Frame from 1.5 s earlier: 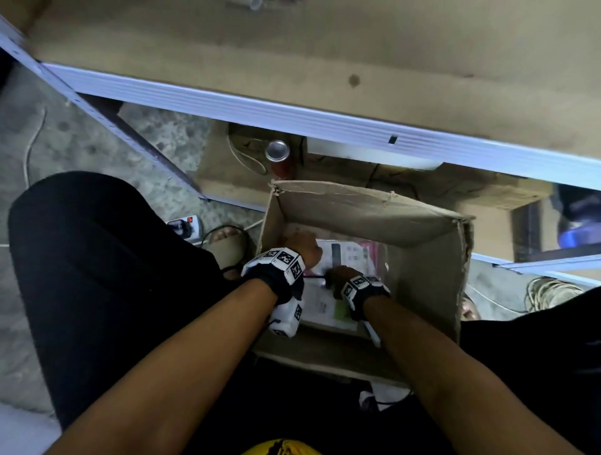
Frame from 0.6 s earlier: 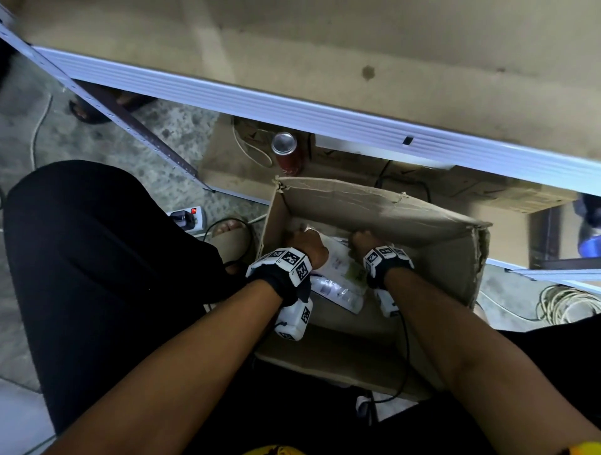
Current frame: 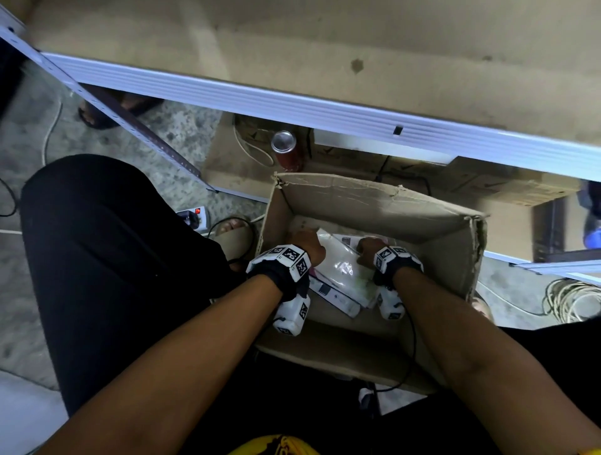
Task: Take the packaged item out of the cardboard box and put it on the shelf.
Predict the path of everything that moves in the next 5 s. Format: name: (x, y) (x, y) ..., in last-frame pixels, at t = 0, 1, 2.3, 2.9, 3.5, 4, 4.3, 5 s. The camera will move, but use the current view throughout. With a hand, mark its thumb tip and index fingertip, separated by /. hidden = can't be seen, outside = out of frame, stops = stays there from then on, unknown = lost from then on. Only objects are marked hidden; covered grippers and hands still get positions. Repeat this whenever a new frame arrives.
pink and white stocking packets: (334, 296) (341, 282) (339, 272) (322, 269) (315, 245) (328, 131) outside outside
green packet of white socks: (343, 267) (377, 268) (385, 275) (390, 269) (439, 257) outside outside outside
left hand: (317, 244)/(309, 243) (321, 254)/(328, 243) (326, 252)/(325, 242) (316, 248)/(316, 232) (308, 214)/(301, 194) (289, 36)/(272, 26) outside outside
right hand: (359, 259)/(361, 251) (395, 278)/(400, 263) (402, 286)/(413, 274) (414, 277)/(421, 269) (502, 276)/(510, 256) outside unknown

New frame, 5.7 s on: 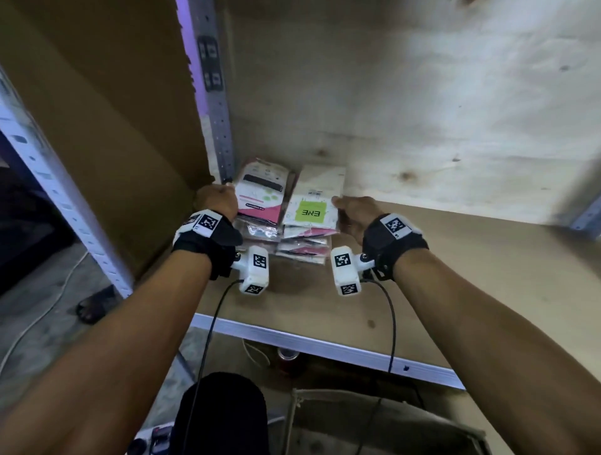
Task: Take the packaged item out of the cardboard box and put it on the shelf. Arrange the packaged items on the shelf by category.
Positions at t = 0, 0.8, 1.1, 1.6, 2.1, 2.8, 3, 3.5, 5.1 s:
pink and white stocking packets: (260, 190) (261, 195) (247, 192) stops
green packet of white socks: (315, 198) (326, 212) (377, 239) (473, 251) (494, 245) (481, 255) (494, 259) (535, 264) (588, 268)
left hand: (223, 187)/(226, 194) (244, 179)/(227, 188) (315, 217)/(311, 174) (439, 253)/(435, 244) (481, 256)/(480, 254) (475, 274)/(465, 261) (485, 274)/(481, 267) (530, 279)/(509, 266) (557, 262)/(550, 254)
right hand: (331, 205)/(331, 210) (336, 221)/(344, 228) (394, 244)/(405, 247) (526, 253)/(508, 252) (543, 257)/(538, 254) (507, 281)/(512, 269) (516, 283)/(523, 277) (570, 281)/(580, 271) outside

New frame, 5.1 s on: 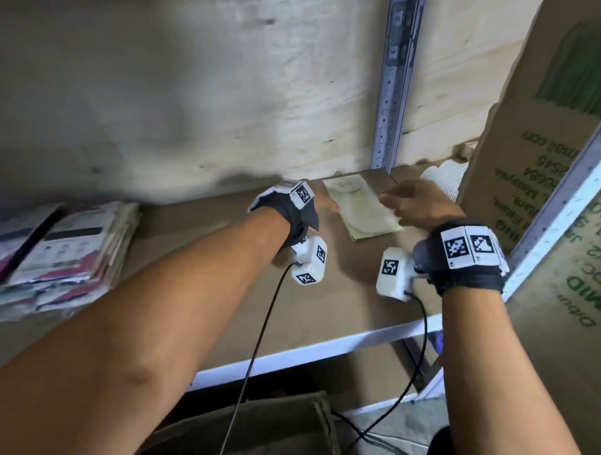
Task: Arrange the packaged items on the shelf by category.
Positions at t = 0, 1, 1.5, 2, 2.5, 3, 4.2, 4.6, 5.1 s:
pink packet of black stockings: (69, 244) (69, 244) (69, 250) (122, 264) (118, 226) (206, 250) (221, 292) (233, 264) (228, 247)
left hand: (339, 209)/(328, 205) outside/(18, 238) outside/(6, 252) (91, 248)/(93, 256) (116, 201)/(137, 218) (178, 234)/(185, 230) (161, 222)/(166, 251) (134, 207)/(167, 242) (214, 296)/(223, 289)
right hand: (379, 196)/(379, 197) (80, 232)/(109, 239) (79, 262)/(116, 261) (155, 276)/(152, 273) (153, 257)/(144, 249) (219, 244)/(232, 232) (238, 290)/(221, 271) (247, 264)/(246, 250) (243, 263)/(255, 246)

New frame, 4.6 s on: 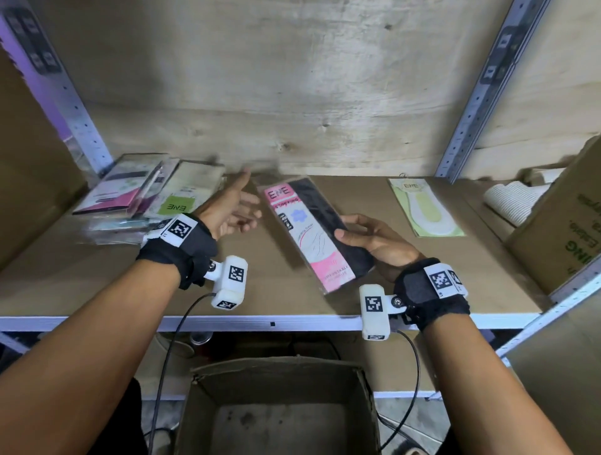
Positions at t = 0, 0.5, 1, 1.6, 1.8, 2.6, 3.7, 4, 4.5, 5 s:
pink packet of black stockings: (316, 234) (313, 219) (317, 222) (318, 227) (327, 221) (362, 208) (362, 200) stops
green packet of pink socks: (186, 191) (186, 191) (186, 191) (186, 191) (186, 191) (186, 191) (186, 191) (186, 191) (190, 193) (245, 190)
left hand: (252, 168)/(262, 204) (303, 256)/(309, 252) (308, 257)/(303, 250) (309, 248)/(303, 244) (316, 239)/(312, 236) (355, 225)/(353, 221) (233, 185)/(235, 182) (159, 177)/(159, 176) (133, 183)/(133, 187) (237, 201)/(235, 190)
right hand: (336, 235)/(332, 224) (327, 234)/(334, 223) (338, 252)/(341, 228) (340, 240)/(344, 232) (350, 231)/(352, 225) (382, 220)/(382, 214) (307, 222)/(300, 220) (219, 196)/(225, 204) (189, 209)/(223, 211) (267, 174)/(262, 183)

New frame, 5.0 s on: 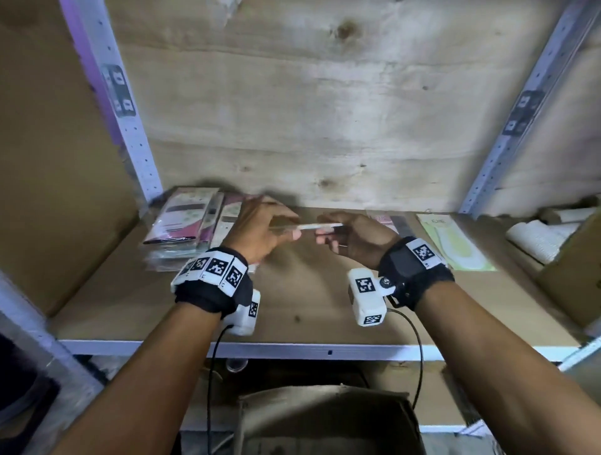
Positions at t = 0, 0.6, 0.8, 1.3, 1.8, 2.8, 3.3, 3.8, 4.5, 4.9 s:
green packet of pink socks: (306, 226) (350, 246) (361, 263) (369, 283) (397, 256) (408, 249) (452, 230) (461, 241) stops
left hand: (301, 236)/(297, 225) (346, 219)/(344, 220) (342, 223)/(334, 217) (336, 225)/(336, 235) (387, 251)/(377, 262) (397, 271)/(390, 265) (451, 246)/(431, 241) (461, 256)/(438, 244) (461, 259)/(434, 248) (404, 228)/(399, 231)
right hand: (328, 212)/(322, 220) (366, 264)/(367, 269) (379, 277)/(383, 285) (400, 293)/(391, 292) (415, 270)/(407, 273) (427, 271)/(429, 267) (475, 255)/(481, 249) (493, 260)/(493, 258) (490, 262)/(492, 259) (470, 249)/(467, 246)

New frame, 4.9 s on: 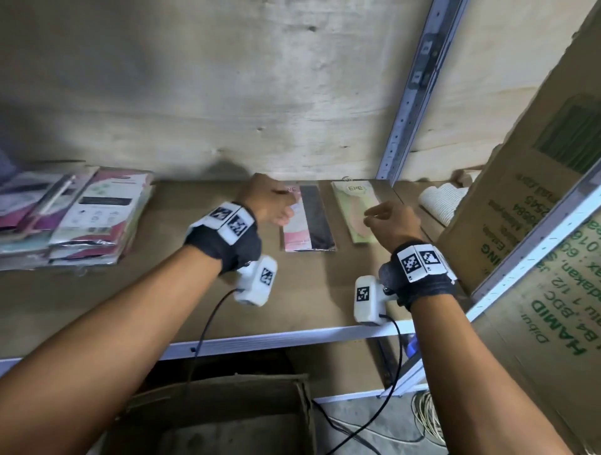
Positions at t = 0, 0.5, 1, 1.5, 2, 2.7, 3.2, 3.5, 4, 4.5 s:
pink packet of black stockings: (103, 206) (103, 206) (114, 202) (158, 213) (173, 205) (236, 247) (235, 262) (236, 265) (245, 259) (261, 238)
left hand: (296, 200)/(291, 203) (137, 178)/(139, 187) (43, 184)/(46, 193) (89, 208)/(85, 214) (128, 177)/(143, 195) (193, 215)/(196, 218) (170, 194)/(166, 219) (176, 196)/(177, 222) (177, 213)/(176, 224) (155, 183)/(185, 221)
right hand: (366, 219)/(364, 215) (223, 226)/(227, 223) (87, 221)/(122, 220) (148, 234)/(161, 232) (194, 255)/(179, 223) (247, 253)/(244, 247) (258, 270)/(248, 256) (264, 275)/(251, 259) (271, 267)/(258, 252) (287, 249)/(276, 238)

